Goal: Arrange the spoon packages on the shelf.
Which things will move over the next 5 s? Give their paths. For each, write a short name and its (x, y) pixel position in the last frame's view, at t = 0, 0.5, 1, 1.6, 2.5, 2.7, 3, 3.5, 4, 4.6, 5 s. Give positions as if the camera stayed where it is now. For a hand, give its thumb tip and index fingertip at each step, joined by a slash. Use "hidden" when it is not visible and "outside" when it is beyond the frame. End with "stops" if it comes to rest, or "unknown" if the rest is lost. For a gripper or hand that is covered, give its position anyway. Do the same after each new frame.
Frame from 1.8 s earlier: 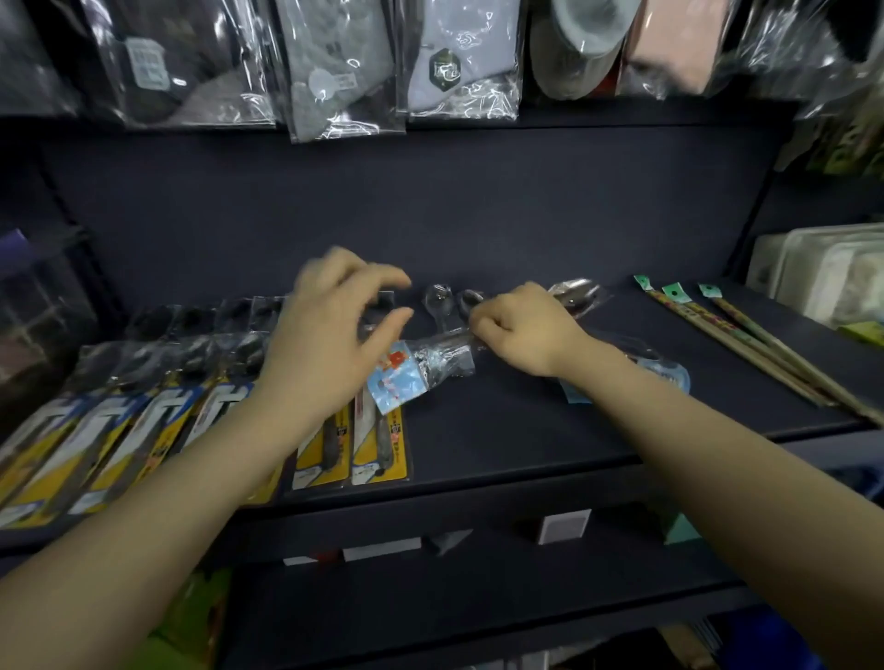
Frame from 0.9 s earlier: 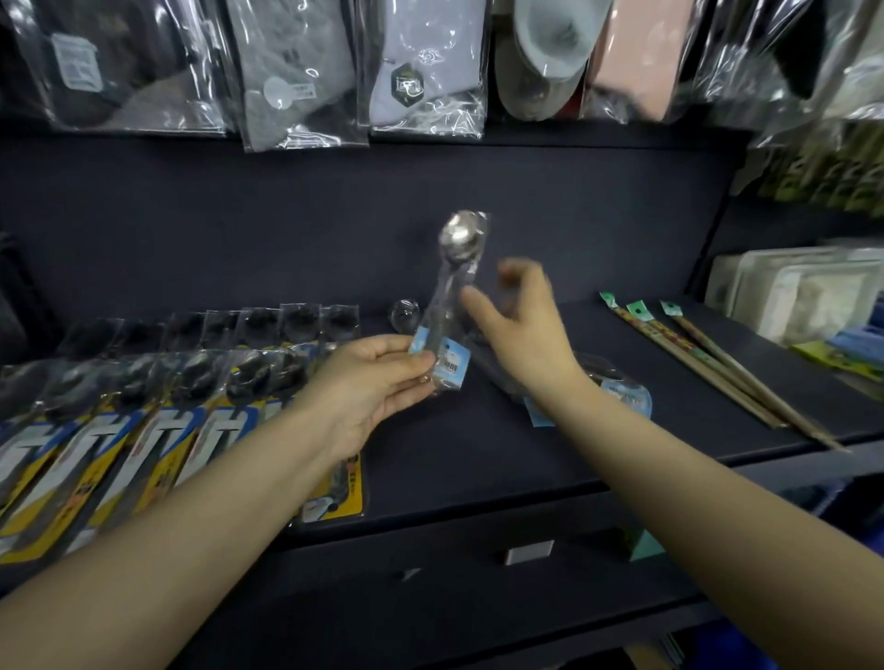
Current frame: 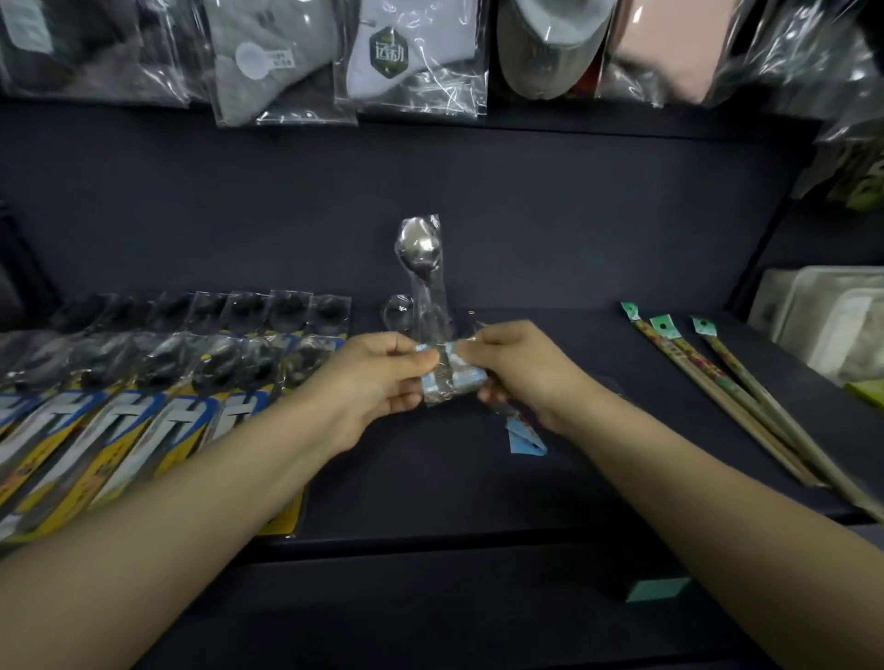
steel spoon in clear sleeve with blue tag: (431, 307) (436, 356) (439, 348) (436, 341) stops
steel spoon in clear sleeve with blue tag: (584, 401) (584, 401) (584, 401) (582, 385) (563, 322) (520, 337) (469, 351) (351, 401) (336, 453) (366, 447) (370, 433)
left hand: (442, 355)/(430, 361) (428, 372)/(430, 352) (425, 371)/(427, 347) (459, 379)/(437, 336) (529, 310)/(542, 314) (495, 321)/(514, 315) (457, 330)/(479, 327) (407, 390)/(420, 380) (394, 452)/(423, 390) (366, 317)/(388, 302) (397, 317)/(390, 321)
right hand: (455, 347)/(461, 371) (486, 359)/(481, 342) (443, 402)/(416, 363) (534, 344)/(554, 334) (511, 271)/(502, 302) (490, 367)/(484, 333) (478, 385)/(468, 351) (393, 396)/(406, 411) (368, 521)/(380, 496) (367, 455)/(364, 405) (361, 436)/(361, 397)

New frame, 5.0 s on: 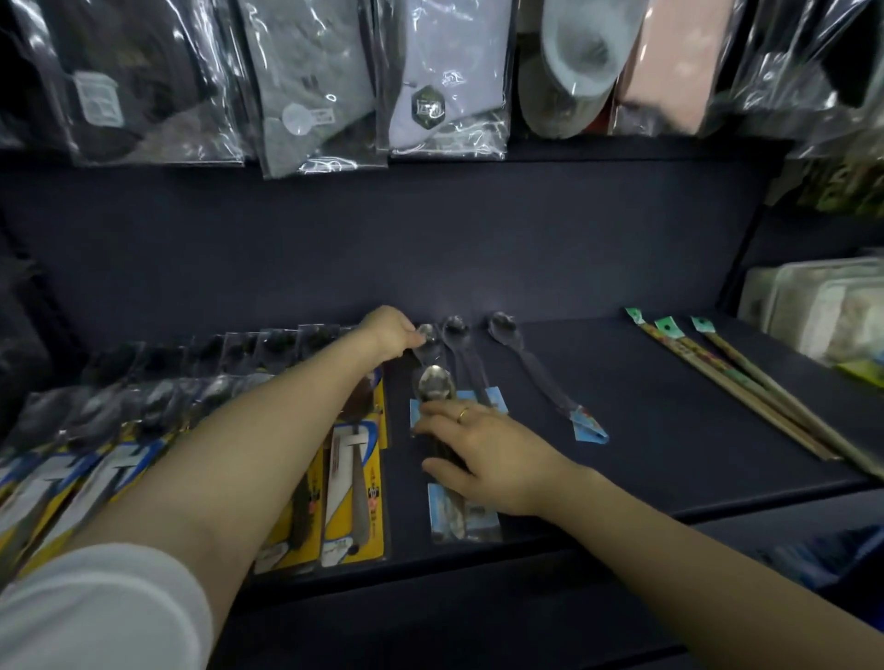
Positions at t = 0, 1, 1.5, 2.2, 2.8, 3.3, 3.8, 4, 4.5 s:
steel spoon in clear sleeve with blue tag: (449, 453) (453, 453) (513, 451) (513, 451) (513, 451) (513, 451) (466, 461) (464, 459) (442, 445)
steel spoon in clear sleeve with blue tag: (544, 377) (536, 378) (557, 385) (625, 369) (640, 415) (625, 410) (512, 442) (511, 446) (491, 430)
left hand: (424, 340)/(416, 344) (415, 406)/(434, 366) (559, 376)/(560, 421) (657, 356)/(680, 349) (640, 390)/(649, 400) (638, 408)/(630, 424) (467, 513)/(465, 458) (473, 538)/(479, 463) (400, 527)/(403, 438)
right hand: (422, 458)/(411, 421) (543, 398)/(560, 400) (621, 392)/(621, 429) (668, 459)/(665, 468) (714, 493)/(723, 412) (649, 438)/(639, 419) (534, 448)/(518, 458) (503, 519)/(501, 467) (410, 485)/(393, 429)

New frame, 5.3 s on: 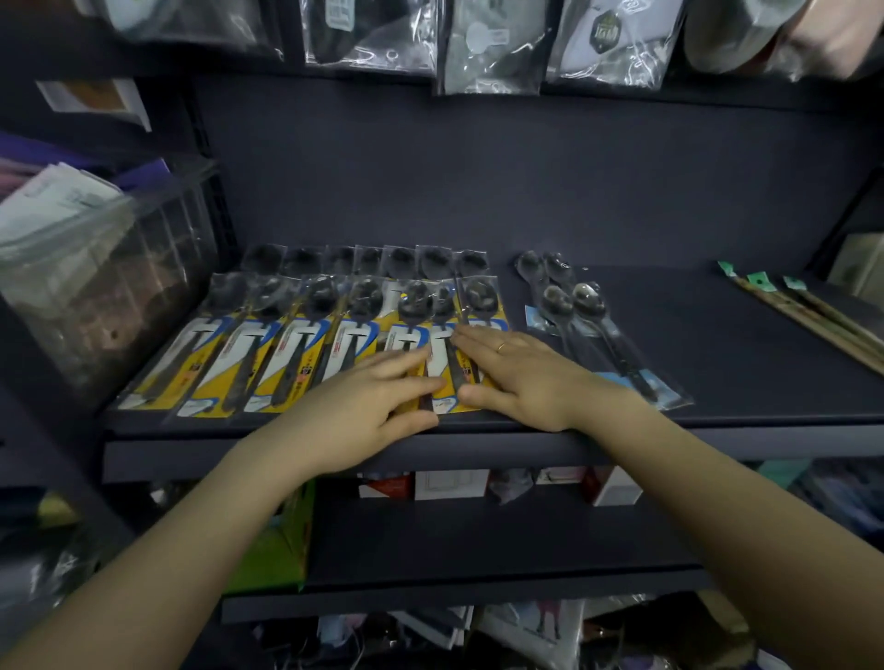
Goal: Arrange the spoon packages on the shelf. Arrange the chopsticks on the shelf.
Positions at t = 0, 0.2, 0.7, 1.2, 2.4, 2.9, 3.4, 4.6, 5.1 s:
spoon package with yellow card: (488, 332) (488, 332) (488, 332) (488, 332) (488, 332) (496, 347) (523, 332) hidden hidden
spoon package with yellow card: (447, 345) (446, 348) (444, 343) (437, 351) (457, 351) (444, 340) (477, 335) hidden hidden
chopstick pack with green tag: (801, 318) (801, 318) (801, 318) (801, 318) (801, 318) (801, 318) (801, 318) (773, 339) (758, 328)
left hand: (453, 424)/(456, 369) (390, 420)/(418, 355) (423, 402)/(422, 357) (328, 417)/(354, 350) (423, 396)/(439, 352) (468, 410)/(488, 366) (625, 337)/(631, 298) (807, 334)/(817, 321) (834, 315)/(800, 298)
right hand: (465, 388)/(450, 328) (425, 425)/(416, 345) (416, 398)/(428, 339) (393, 289)/(390, 285) (451, 273)/(460, 284) (491, 271)/(483, 277) (630, 281)/(623, 278) (865, 355)/(849, 341) (860, 337)/(845, 351)

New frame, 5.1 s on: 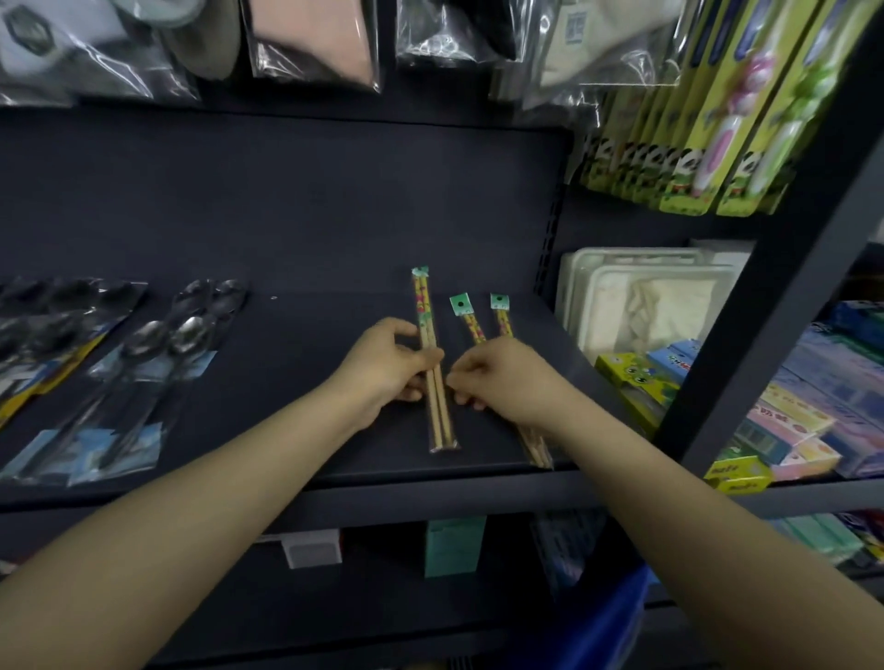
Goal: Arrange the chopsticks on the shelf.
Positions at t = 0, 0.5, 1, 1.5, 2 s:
chopstick pack with green tag: (432, 359) (439, 360) (455, 343) (471, 364) (485, 374)
chopstick pack with green tag: (497, 376) (482, 362) (477, 341) (487, 361) (506, 375)
chopstick pack with green tag: (518, 376) (508, 356) (507, 354) (507, 360) (522, 372)
left hand: (442, 347)/(425, 327) (444, 349)/(448, 342) (479, 385)/(471, 332) (504, 409)/(508, 361) (481, 376)/(481, 332)
right hand: (451, 372)/(451, 388) (474, 380)/(488, 376) (496, 403)/(506, 360) (496, 398)/(515, 385) (477, 455)/(478, 372)

